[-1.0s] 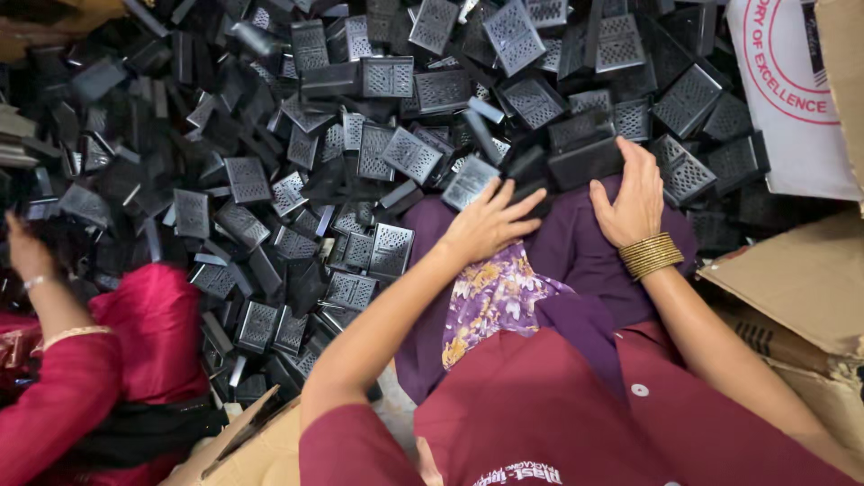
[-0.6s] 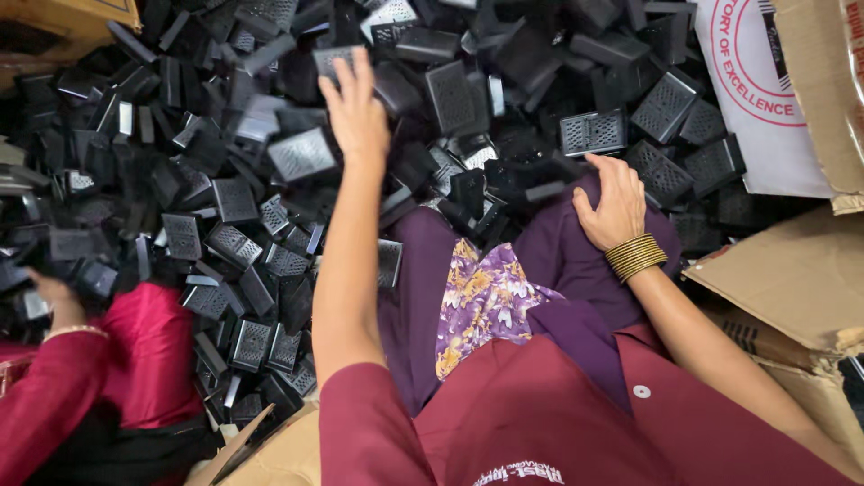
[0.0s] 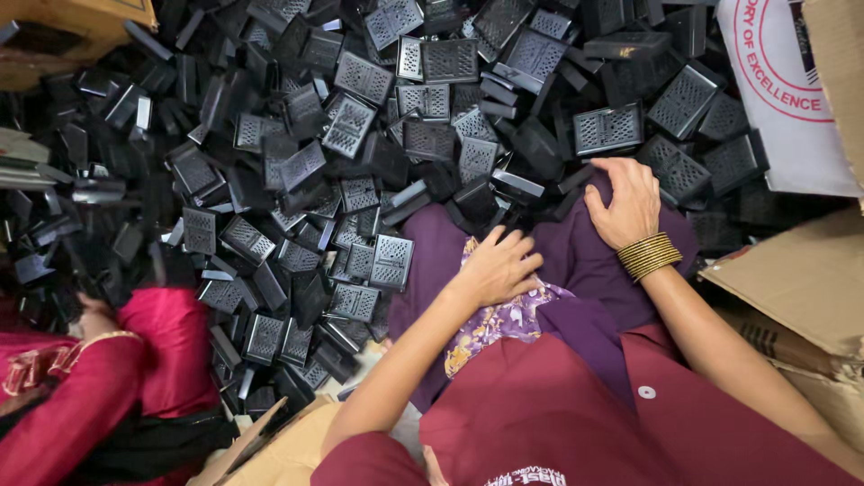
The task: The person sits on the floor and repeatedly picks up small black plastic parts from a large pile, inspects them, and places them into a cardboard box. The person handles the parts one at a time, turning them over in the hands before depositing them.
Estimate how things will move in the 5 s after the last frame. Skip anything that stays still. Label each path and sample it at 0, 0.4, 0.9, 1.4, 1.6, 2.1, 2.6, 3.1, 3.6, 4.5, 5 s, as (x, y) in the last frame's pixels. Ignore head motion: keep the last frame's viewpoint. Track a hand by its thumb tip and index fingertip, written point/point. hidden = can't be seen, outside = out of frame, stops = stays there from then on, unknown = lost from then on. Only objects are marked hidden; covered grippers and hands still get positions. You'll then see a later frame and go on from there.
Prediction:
small black plastic part: hidden hidden hidden hidden hidden hidden hidden hidden hidden (447, 170) (434, 124)
left hand: (535, 271)/(523, 251) (504, 223)/(498, 206) (470, 191)/(469, 185) (468, 163)/(466, 162) (468, 163)/(467, 162) (466, 161)/(465, 161) (468, 170)/(466, 169) (469, 175)/(467, 175) (466, 183)/(466, 180) (483, 187)/(475, 177) (476, 142)/(465, 145)
right hand: (589, 189)/(596, 163) (587, 189)/(594, 170) (578, 175)/(585, 160) (587, 160)/(593, 146) (587, 160)/(593, 146) (588, 158)/(594, 145) (591, 164)/(597, 150) (592, 168)/(597, 156) (588, 178)/(593, 166) (596, 172)/(601, 160) (597, 168)/(602, 156)

